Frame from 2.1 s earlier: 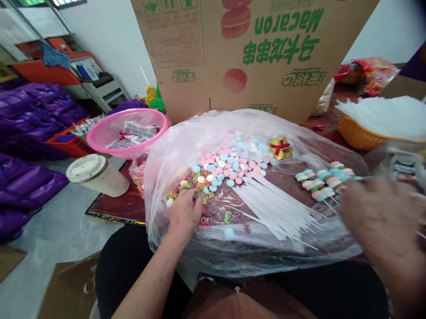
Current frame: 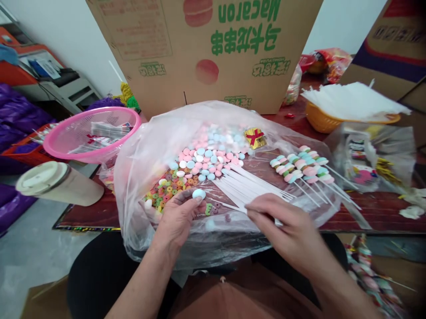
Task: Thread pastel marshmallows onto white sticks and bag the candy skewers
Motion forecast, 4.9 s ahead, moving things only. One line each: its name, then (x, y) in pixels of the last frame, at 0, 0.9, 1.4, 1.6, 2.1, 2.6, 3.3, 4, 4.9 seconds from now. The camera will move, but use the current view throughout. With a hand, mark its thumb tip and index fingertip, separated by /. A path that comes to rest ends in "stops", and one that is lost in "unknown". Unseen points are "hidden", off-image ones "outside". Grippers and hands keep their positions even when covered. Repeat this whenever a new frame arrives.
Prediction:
white stick skewered with blue marshmallows: hidden (224, 184) (232, 208) (224, 213) (233, 220) (226, 221) (220, 219) (219, 223) (217, 219)
blue marshmallow pair: (199, 194) (202, 207) (196, 199) (202, 199) (212, 208) (221, 216) (216, 215) (216, 221) (214, 215)
left hand: (204, 197)/(197, 190) (203, 210)/(202, 202) (203, 202)/(196, 196) (209, 203)/(202, 195) (213, 215)/(214, 203) (219, 225)/(226, 212) (191, 206)/(188, 206) (197, 215)/(199, 211) (183, 203)/(185, 203)

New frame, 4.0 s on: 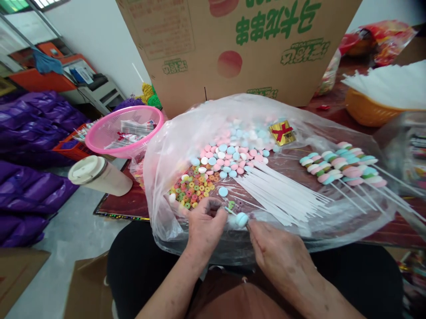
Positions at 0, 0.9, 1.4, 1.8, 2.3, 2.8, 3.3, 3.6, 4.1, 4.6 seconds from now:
white stick skewered with blue marshmallows: (245, 222) (242, 217) (241, 216) (246, 216) (237, 171) (234, 183) (242, 189) (243, 188) (235, 208) (239, 211)
blue marshmallow pair: (242, 219) (238, 213) (237, 212) (242, 214) (234, 166) (231, 179) (240, 181) (241, 181) (232, 205) (237, 209)
blue marshmallow pair: hidden hidden hidden hidden hidden (223, 190) (227, 190) (227, 193) (213, 189) (219, 193)
left hand: (221, 211)/(223, 207) (206, 198)/(207, 198) (223, 202)/(221, 199) (228, 214)/(234, 209) (223, 193)/(222, 186) (223, 188)/(218, 185) (231, 200)/(228, 184) (235, 204)/(232, 187) (216, 193)/(213, 186) (220, 201)/(221, 189)
right hand: (257, 230)/(251, 237) (250, 223)/(244, 228) (250, 225)/(242, 228) (253, 222)/(247, 230) (237, 176)/(236, 179) (229, 191)/(231, 194) (232, 193)/(235, 196) (231, 192)/(233, 192) (239, 212)/(239, 224) (250, 222)/(244, 228)

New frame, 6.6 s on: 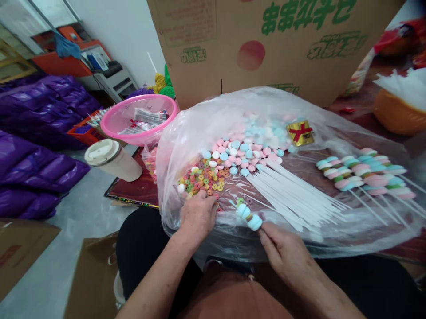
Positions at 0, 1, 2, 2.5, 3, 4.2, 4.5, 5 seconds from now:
white stick skewered with blue marshmallows: (252, 219) (252, 208) (250, 201) (253, 144) (274, 171) (268, 211) (261, 207) (256, 208)
blue marshmallow pair: (255, 222) (255, 211) (252, 204) (253, 144) (275, 176) (276, 216) (268, 213) (264, 215)
blue marshmallow pair: (243, 211) (245, 200) (243, 194) (248, 137) (270, 161) (261, 204) (256, 202) (251, 203)
white and blue marshmallow pair: hidden hidden hidden hidden (263, 187) (238, 191) (241, 193) (233, 189)
left hand: (215, 205)/(216, 205) (217, 188)/(218, 191) (240, 189)/(237, 187) (219, 161)/(220, 157) (228, 175)/(230, 170) (245, 194)/(242, 187) (248, 198)/(243, 190) (237, 194)/(232, 184)
right hand: (261, 231)/(259, 242) (262, 218)/(258, 230) (259, 214)/(250, 218) (256, 151)/(257, 156) (264, 183)/(264, 189) (278, 222)/(281, 238) (271, 221)/(267, 231) (270, 224)/(267, 236)

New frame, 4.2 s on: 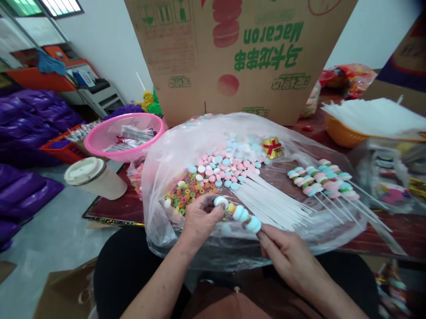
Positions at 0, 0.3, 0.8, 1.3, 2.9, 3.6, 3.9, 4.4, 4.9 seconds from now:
white stick skewered with blue marshmallows: (247, 220) (242, 217) (237, 218) (234, 217) hidden (319, 186) stops
white stick skewered with pink and blue marshmallows: hidden hidden hidden hidden hidden hidden (262, 176) (233, 196) (238, 203)
blue marshmallow pair: (253, 224) (248, 222) (245, 224) (240, 223) hidden (328, 192) stops
blue marshmallow pair: (240, 214) (237, 212) (233, 214) (231, 214) hidden (317, 185) stops
pink and blue marshmallow pair: hidden hidden hidden hidden hidden (221, 195) (210, 199) (218, 198) (221, 204)
left hand: (227, 206)/(224, 199) (229, 209)/(225, 202) (220, 206)/(216, 197) (220, 217)/(222, 202) (208, 196)/(202, 193) (225, 198)/(226, 195) (214, 197)/(211, 197) (221, 201)/(223, 193) (223, 205)/(222, 204)
right hand: (255, 229)/(259, 245) (251, 229)/(249, 240) (250, 232)/(249, 245) (245, 232)/(245, 245) unknown

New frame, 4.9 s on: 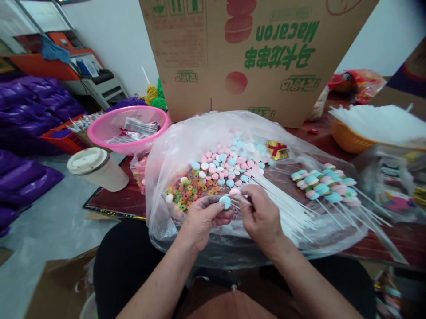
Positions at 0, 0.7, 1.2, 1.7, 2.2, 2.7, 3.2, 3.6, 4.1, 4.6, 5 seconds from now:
white stick skewered with pink and blue marshmallows: (243, 202) (243, 216) (249, 224) (242, 219) (249, 216) (244, 219) (247, 213) (241, 217) (244, 210) (250, 174) (244, 189)
pink and blue marshmallow pair: (225, 202) (222, 205) (228, 211) (236, 214) (246, 212) (241, 216) (245, 210) (238, 214) (242, 207) (248, 171) (243, 185)
pale pink and blue marshmallow pair: hidden hidden hidden hidden hidden hidden hidden hidden hidden (227, 174) (233, 193)
left hand: (228, 203)/(225, 202) (226, 204)/(222, 201) (230, 217)/(229, 206) (231, 217)/(233, 207) (219, 191)/(220, 190) (224, 196)/(216, 196) (219, 195)/(221, 193) (215, 194)/(213, 193) (233, 201)/(235, 197) (231, 177)/(231, 176) (233, 193)/(233, 188)
right hand: (239, 200)/(233, 199) (249, 223)/(234, 208) (255, 233)/(241, 220) (251, 226)/(241, 226) (253, 221)/(246, 222) (251, 226)/(241, 225) (249, 220)/(242, 223) (247, 223)/(239, 224) (250, 213)/(242, 213) (241, 178)/(239, 181) (238, 193)/(240, 197)

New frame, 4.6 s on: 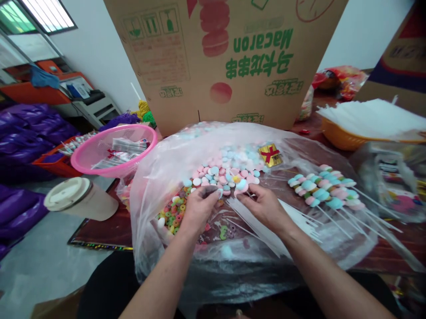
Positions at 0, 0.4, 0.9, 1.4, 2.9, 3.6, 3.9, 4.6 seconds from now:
white stick skewered with pink and blue marshmallows: (244, 189) (238, 212) (247, 235) (242, 243) (244, 232) (245, 227) (250, 226) (242, 228)
pink and blue marshmallow pair: (242, 186) (236, 207) (245, 231) (240, 240) (247, 235) (248, 230) (253, 229) (244, 230)
pale pink and blue marshmallow pair: (220, 191) (227, 217) (211, 219) (215, 220) (236, 224) (239, 220) (242, 218) (237, 222)
left hand: (225, 195)/(225, 193) (226, 217)/(226, 210) (216, 219)/(212, 214) (216, 227)/(215, 213) (217, 207)/(218, 210) (225, 219)/(230, 206) (225, 205)/(225, 207) (228, 223)/(231, 212)
right hand: (236, 194)/(234, 197) (230, 218)/(234, 220) (245, 241)/(243, 254) (252, 254)/(243, 251) (254, 242)/(247, 248) (256, 240)/(248, 245) (261, 238)/(254, 244) (252, 235)/(244, 238)

